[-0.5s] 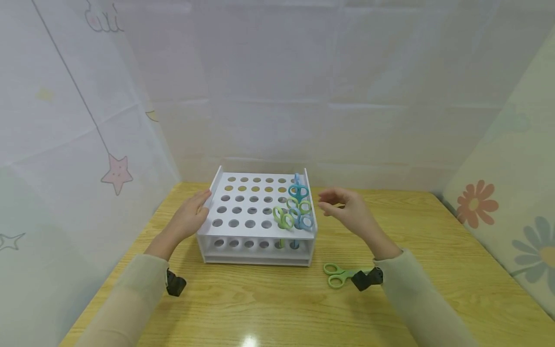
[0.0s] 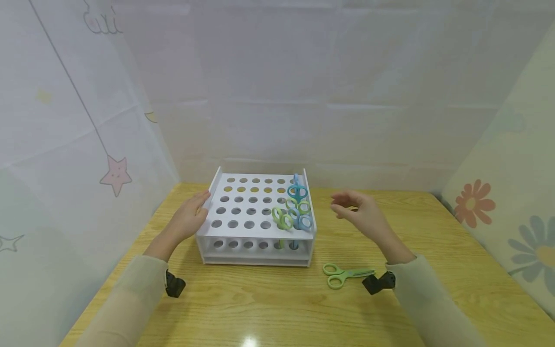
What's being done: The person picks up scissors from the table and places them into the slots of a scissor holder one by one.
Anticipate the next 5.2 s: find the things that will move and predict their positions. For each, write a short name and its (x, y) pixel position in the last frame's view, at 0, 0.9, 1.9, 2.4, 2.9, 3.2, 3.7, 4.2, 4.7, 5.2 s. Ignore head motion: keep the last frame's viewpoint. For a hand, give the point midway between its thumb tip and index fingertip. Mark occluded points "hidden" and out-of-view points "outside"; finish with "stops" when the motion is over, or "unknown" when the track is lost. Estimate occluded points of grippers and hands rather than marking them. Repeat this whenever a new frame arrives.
light green scissors: (346, 275) (346, 275) (346, 275) (346, 275) (346, 275) (346, 275) (346, 275) (346, 276) (349, 273) (349, 258)
right hand: (337, 203) (350, 213) (348, 235) (343, 247) (339, 259) (336, 261) (332, 265) (334, 268) (340, 261) (346, 240)

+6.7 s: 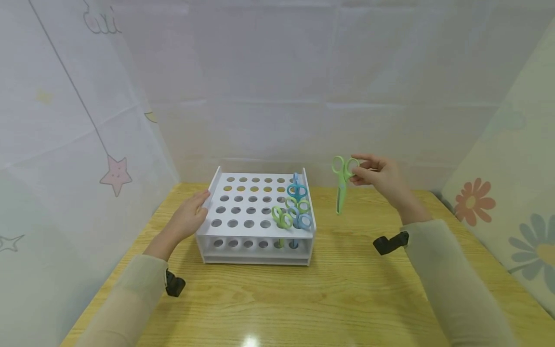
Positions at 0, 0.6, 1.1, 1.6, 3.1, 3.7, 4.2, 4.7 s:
light green scissors: (343, 180) (325, 167) (308, 168) (303, 185) (287, 181) (286, 192) (287, 195) (283, 203)
right hand: (358, 162) (341, 154) (325, 157) (313, 165) (304, 171) (302, 185) (298, 185) (294, 194)

